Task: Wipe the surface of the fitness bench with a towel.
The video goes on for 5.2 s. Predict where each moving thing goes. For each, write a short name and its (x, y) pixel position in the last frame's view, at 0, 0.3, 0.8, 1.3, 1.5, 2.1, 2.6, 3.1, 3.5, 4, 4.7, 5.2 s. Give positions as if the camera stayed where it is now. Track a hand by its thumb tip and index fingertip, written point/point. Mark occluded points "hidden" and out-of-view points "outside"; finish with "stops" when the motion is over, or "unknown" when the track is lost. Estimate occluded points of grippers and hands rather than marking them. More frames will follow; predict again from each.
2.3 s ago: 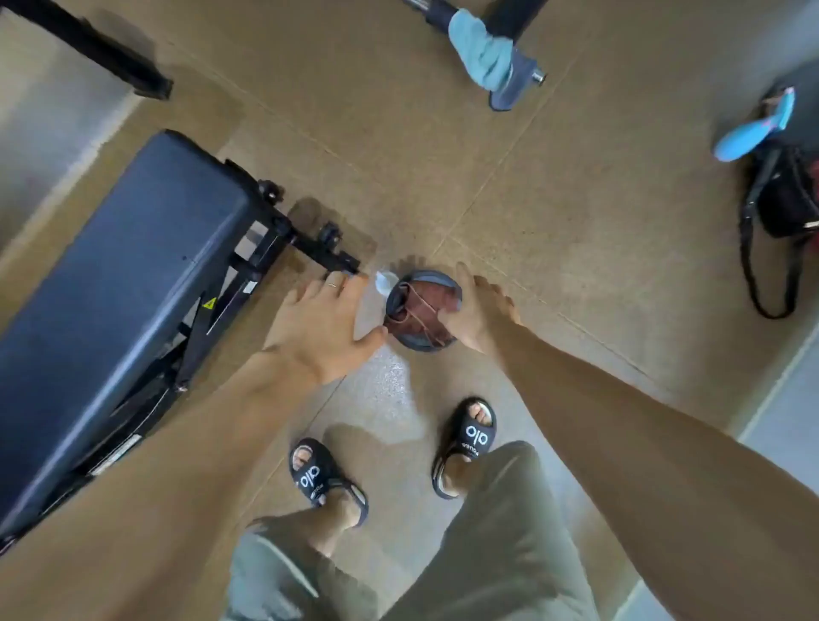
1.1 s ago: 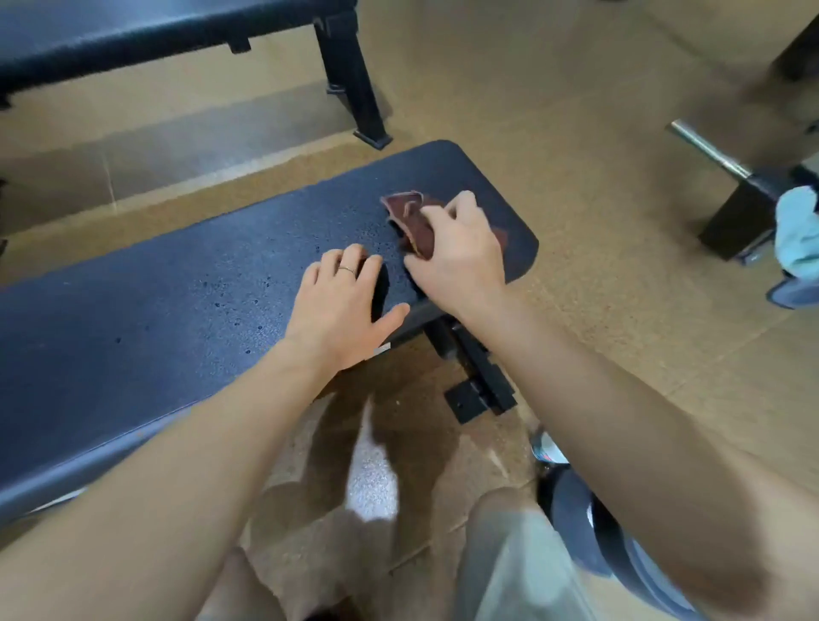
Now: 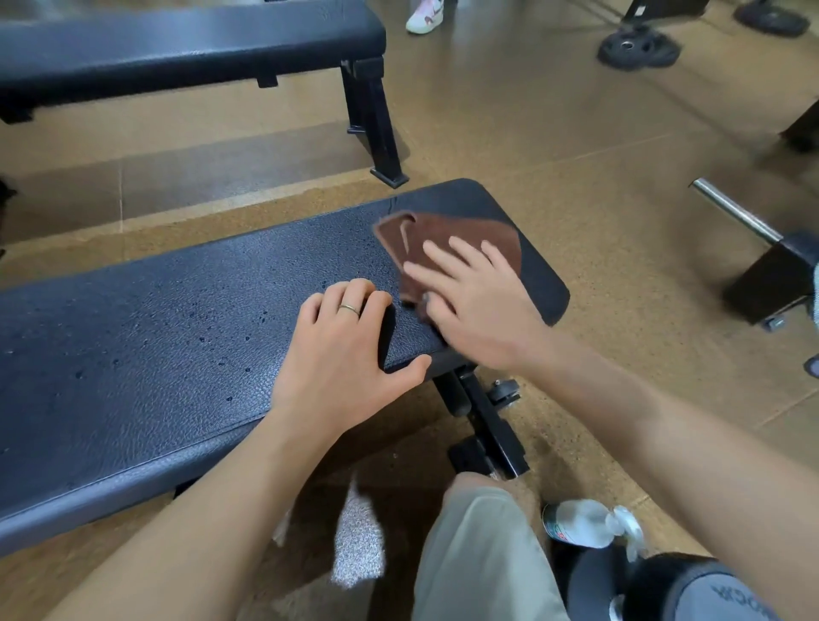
brown towel: (450, 252) (444, 232) (388, 230) (448, 185) (476, 198) (473, 190) (435, 190) (448, 282) (495, 259) (371, 303) (410, 286) (294, 287)
left hand: (421, 356)/(380, 315) (421, 357)/(380, 314) (422, 356)/(370, 324) (421, 358)/(367, 330) (422, 356)/(369, 331) (420, 356)/(371, 331) (421, 357)/(371, 329) (420, 351)/(372, 331) (410, 342)/(371, 326) (253, 344)/(241, 343) (243, 356)/(240, 340) (207, 353)/(191, 323)
right hand: (432, 293)/(411, 268) (426, 264)/(408, 241) (366, 264)/(357, 228) (424, 189)/(423, 186) (477, 199)/(474, 188) (437, 203)/(438, 188) (424, 191)/(420, 186) (417, 315)/(413, 286) (481, 282)/(475, 262) (354, 337)/(353, 309) (387, 302)/(401, 276) (268, 328)/(268, 291)

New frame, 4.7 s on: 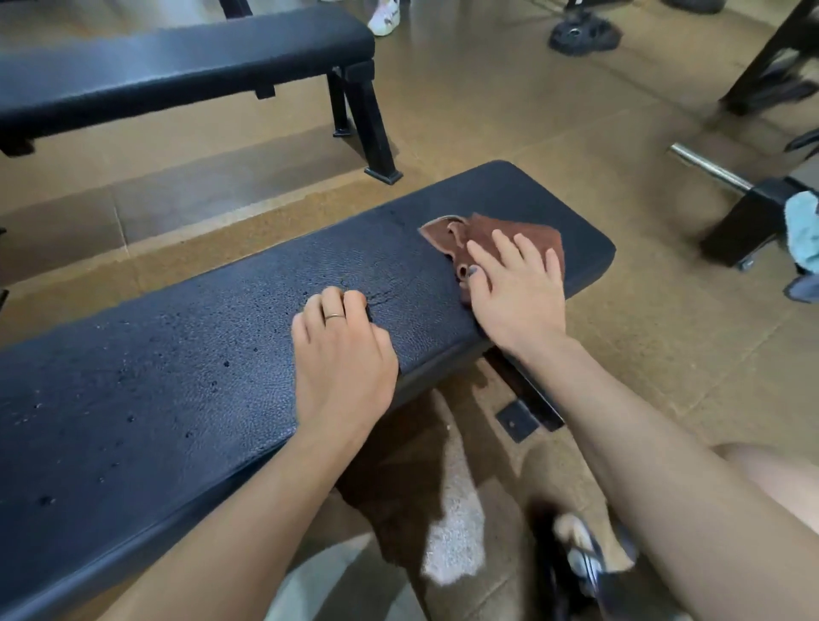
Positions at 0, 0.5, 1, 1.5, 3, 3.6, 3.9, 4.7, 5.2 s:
brown towel: (496, 250) (394, 265) (389, 195) (318, 231) (341, 278) (434, 184) (293, 245) (229, 327) (198, 290)
left hand: (365, 330)/(353, 318) (335, 330)/(305, 309) (334, 333)/(308, 313) (310, 340)/(301, 329) (229, 390)/(218, 370) (230, 386)/(218, 366) (228, 387)/(217, 367) (85, 444)/(78, 424) (87, 446)/(86, 419)
right hand: (477, 267)/(474, 247) (380, 303)/(363, 273) (381, 206)/(379, 206) (291, 270)/(276, 247) (316, 331)/(308, 298) (407, 199)/(408, 196) (251, 279)/(254, 259) (215, 389)/(210, 350) (161, 333)/(157, 297)

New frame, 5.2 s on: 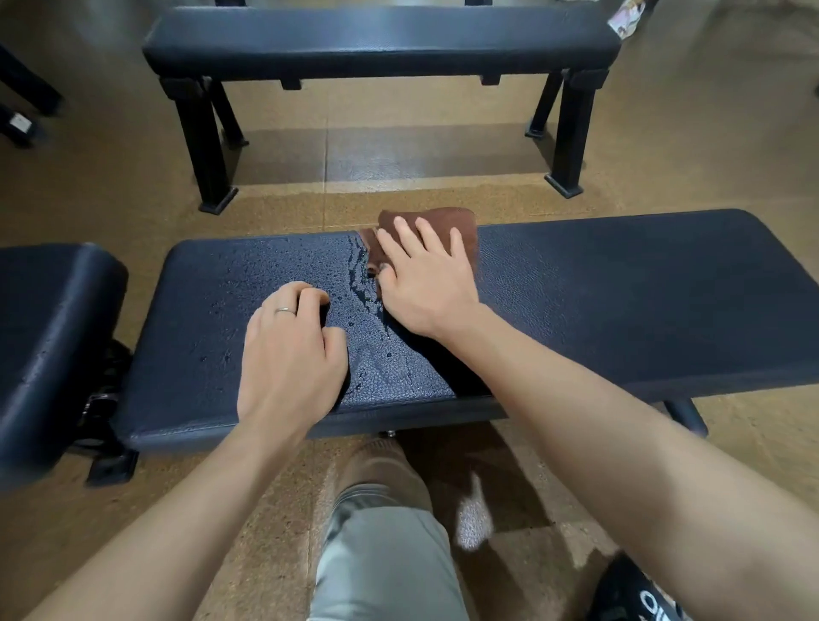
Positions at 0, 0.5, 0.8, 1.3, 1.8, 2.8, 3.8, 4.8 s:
brown towel: (422, 241) (413, 307) (508, 308) (391, 329) (383, 351) (510, 249) (287, 261) (228, 317)
left hand: (323, 330)/(321, 309) (313, 325)/(322, 315) (318, 324)/(321, 316) (316, 329)/(323, 321) (312, 319)/(317, 302) (300, 318)/(294, 297) (181, 330)/(164, 304) (156, 336)/(145, 297)
right hand: (387, 265)/(386, 235) (410, 361)/(394, 322) (467, 361)/(464, 319) (366, 348)/(376, 301) (353, 357)/(338, 325) (517, 233)/(510, 223) (264, 243)/(282, 232) (206, 320)/(199, 293)

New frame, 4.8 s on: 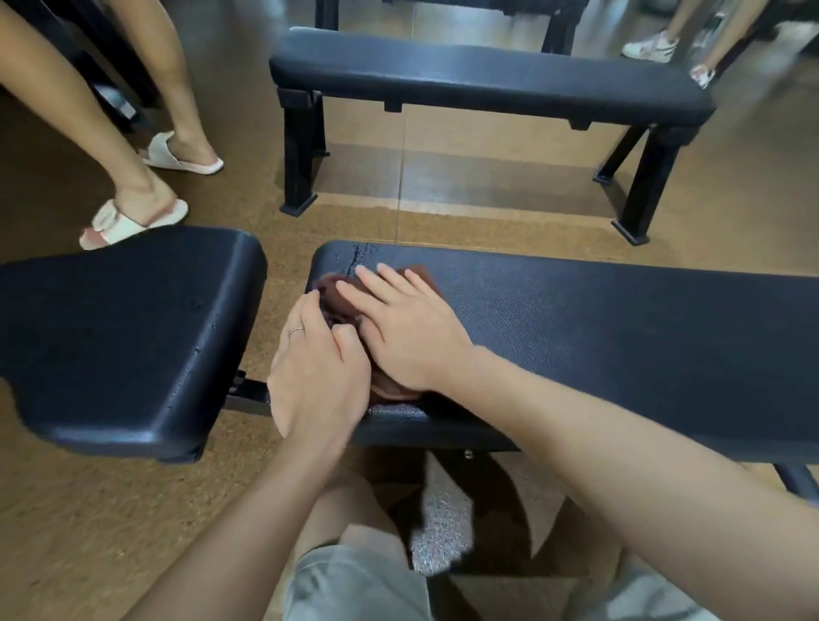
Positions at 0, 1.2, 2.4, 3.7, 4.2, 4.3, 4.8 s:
brown towel: (377, 318) (487, 271) (352, 272) (309, 394) (305, 367) (320, 371) (324, 314)
left hand: (330, 327)/(314, 289) (298, 334)/(293, 311) (298, 334)/(301, 316) (210, 336)/(230, 321) stops
right hand: (365, 318)/(350, 291) (485, 239)/(490, 249) (356, 244)/(355, 240) (295, 427)/(284, 396) (276, 364)/(284, 350) (321, 365)/(326, 340) (294, 310)/(309, 279)

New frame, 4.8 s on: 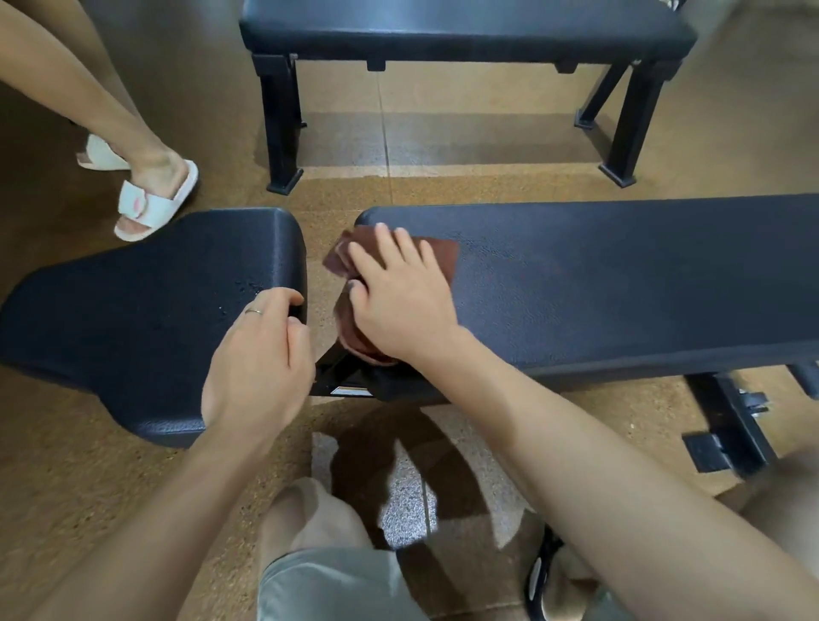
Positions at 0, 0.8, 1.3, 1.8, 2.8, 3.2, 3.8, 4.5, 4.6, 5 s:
brown towel: (384, 282) (378, 288) (237, 293) (246, 255) (273, 327) (253, 340) (241, 300) (229, 250) (262, 248) (286, 268)
left hand: (285, 318)/(296, 300) (208, 304)/(211, 282) (143, 320)/(135, 301) (143, 324)/(135, 299) (141, 327)/(136, 297) (142, 328)/(135, 298) (126, 324)/(134, 297) (98, 341)/(46, 319) (97, 341)/(45, 321) (30, 333)/outside
right hand: (358, 281)/(360, 250) (347, 288)/(336, 270) (217, 304)/(221, 270) (221, 260)/(229, 228) (250, 276)/(270, 234) (231, 339)/(254, 290) (207, 315)/(203, 277) (158, 203)/(187, 219) (197, 190)/(225, 206) (247, 225)/(271, 197)

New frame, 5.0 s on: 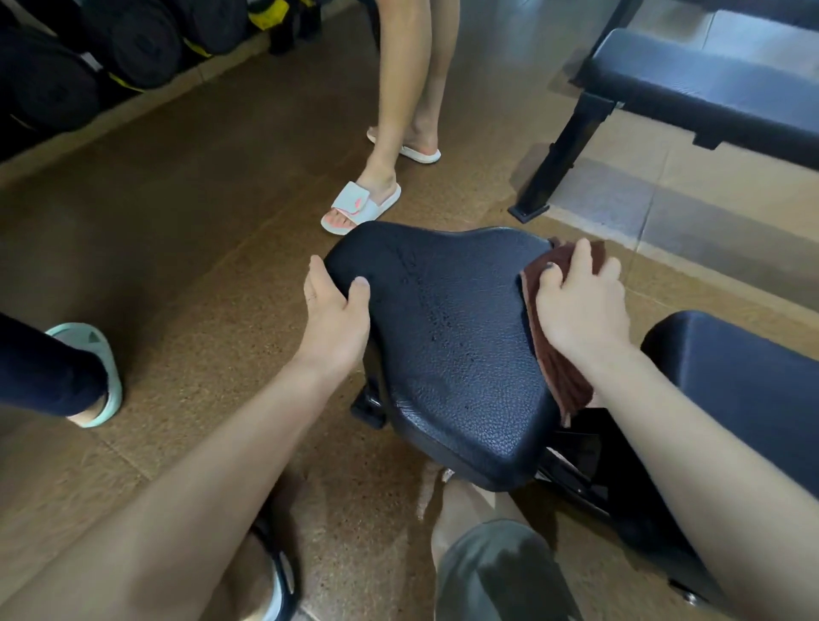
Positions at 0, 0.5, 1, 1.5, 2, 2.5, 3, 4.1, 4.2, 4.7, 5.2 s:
brown towel: (561, 320) (447, 294) (413, 284) (379, 279) (500, 270) (404, 321) (384, 305) (471, 273) (503, 285) (477, 364) (473, 269)
left hand: (356, 273)/(314, 252) (352, 274)/(321, 253) (329, 276)/(329, 247) (315, 267)/(318, 247) (309, 274)/(331, 253) (287, 263)/(311, 266) (311, 263)/(333, 271) (338, 262)/(315, 259) (341, 262)/(312, 260) (354, 263)/(315, 263) (335, 249)/(321, 260)
right hand: (558, 265)/(587, 246) (406, 315)/(399, 269) (373, 299)/(367, 250) (327, 238)/(334, 249) (454, 217)/(462, 231) (381, 394)/(374, 387) (335, 363)/(341, 352) (451, 225)/(442, 213) (487, 236)/(482, 218) (437, 417)/(429, 363) (452, 234)/(445, 216)

